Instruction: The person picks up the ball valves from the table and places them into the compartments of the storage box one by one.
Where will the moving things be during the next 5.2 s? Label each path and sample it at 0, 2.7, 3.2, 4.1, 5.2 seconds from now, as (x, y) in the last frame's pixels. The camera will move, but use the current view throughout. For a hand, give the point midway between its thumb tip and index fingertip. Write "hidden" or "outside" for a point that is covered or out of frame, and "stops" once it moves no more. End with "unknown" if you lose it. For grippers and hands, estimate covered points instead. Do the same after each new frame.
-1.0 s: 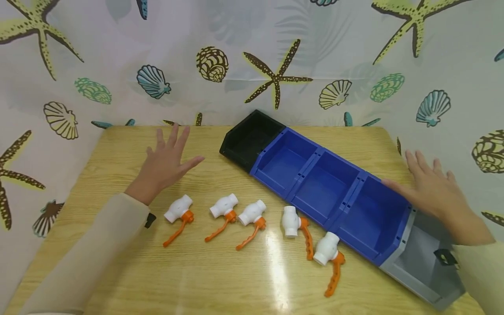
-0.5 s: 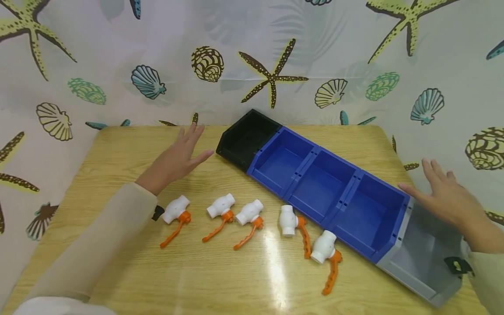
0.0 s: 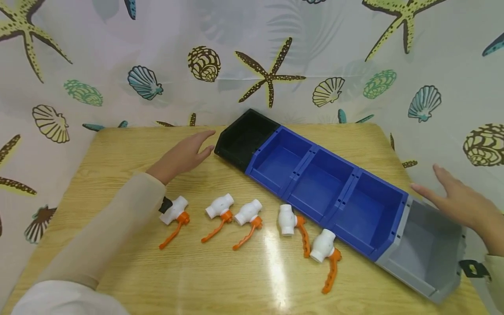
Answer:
black, blue and grey storage box: (321, 185) (319, 182) (312, 177) (298, 172) (271, 166)
left hand: (219, 141) (224, 136) (216, 137) (200, 141) (169, 150)
right hand: (419, 176) (425, 206) (416, 196) (397, 176) (363, 156)

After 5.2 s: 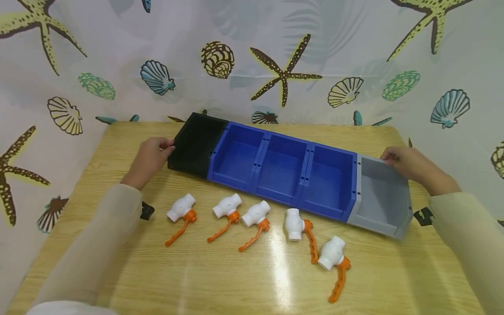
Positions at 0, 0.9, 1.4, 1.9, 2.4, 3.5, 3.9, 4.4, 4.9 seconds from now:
black, blue and grey storage box: (282, 167) (256, 165) (252, 163) (252, 158) (252, 150) (254, 142) stops
left hand: (179, 146) (149, 158) (145, 160) (145, 157) (148, 152) (152, 145) (153, 142) stops
right hand: (379, 161) (345, 145) (339, 139) (336, 133) (334, 126) (331, 116) (331, 114) (332, 113) (344, 118)

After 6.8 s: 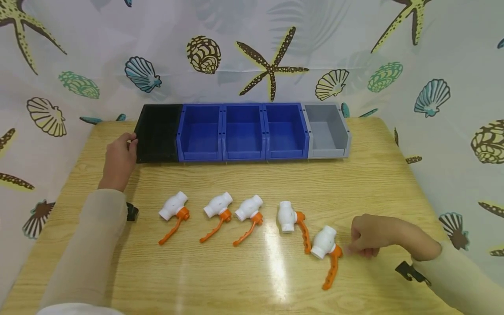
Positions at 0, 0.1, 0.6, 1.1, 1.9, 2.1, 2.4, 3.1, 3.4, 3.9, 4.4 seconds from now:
white ball valve with orange handle: (328, 248) (328, 248) (328, 247) (329, 245) (329, 241) (329, 241) (329, 239) (336, 210) (341, 191) (341, 169) (338, 156)
right hand: (349, 246) (348, 249) (338, 262) (337, 255) (337, 247) (336, 245) (336, 242) (344, 217) (347, 199) (346, 179) (343, 165)

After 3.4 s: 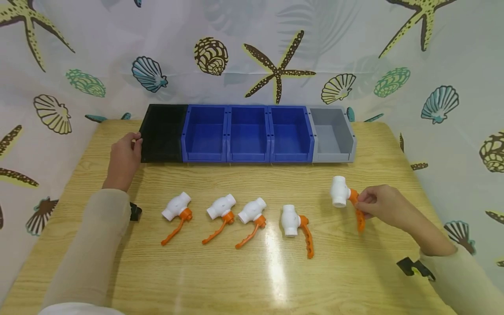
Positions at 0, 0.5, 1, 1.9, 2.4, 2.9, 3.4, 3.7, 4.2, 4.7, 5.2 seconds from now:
white ball valve with orange handle: (346, 196) (346, 174) (343, 160) (335, 136) (331, 131) (329, 129) (325, 129) stops
right hand: (352, 204) (351, 184) (348, 169) (340, 147) (334, 142) (331, 140) (326, 141) stops

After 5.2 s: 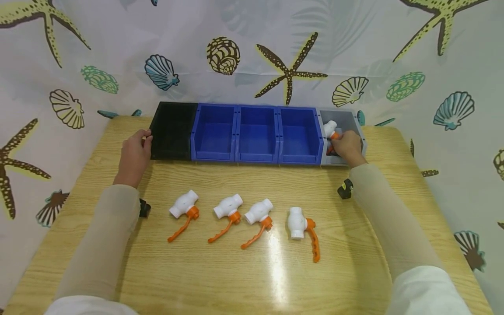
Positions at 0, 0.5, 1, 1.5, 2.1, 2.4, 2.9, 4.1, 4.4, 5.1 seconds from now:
right hand: (334, 145) (333, 145) (332, 146) (335, 143) (339, 163) (336, 180) (334, 199) (318, 236) (315, 237) (311, 233)

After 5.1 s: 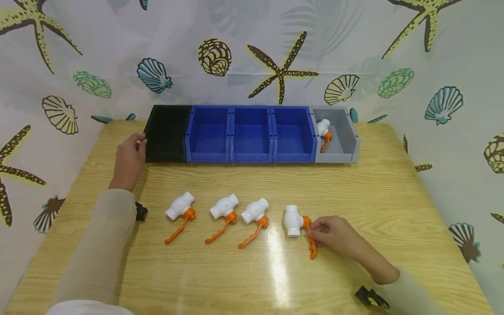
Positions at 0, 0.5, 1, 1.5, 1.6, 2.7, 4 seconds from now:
white ball valve with orange handle: (298, 224) (299, 224) (298, 224) (298, 222) (298, 221) (301, 196) (301, 155)
right hand: (307, 230) (307, 230) (307, 230) (307, 230) (307, 229) (308, 205) (307, 166)

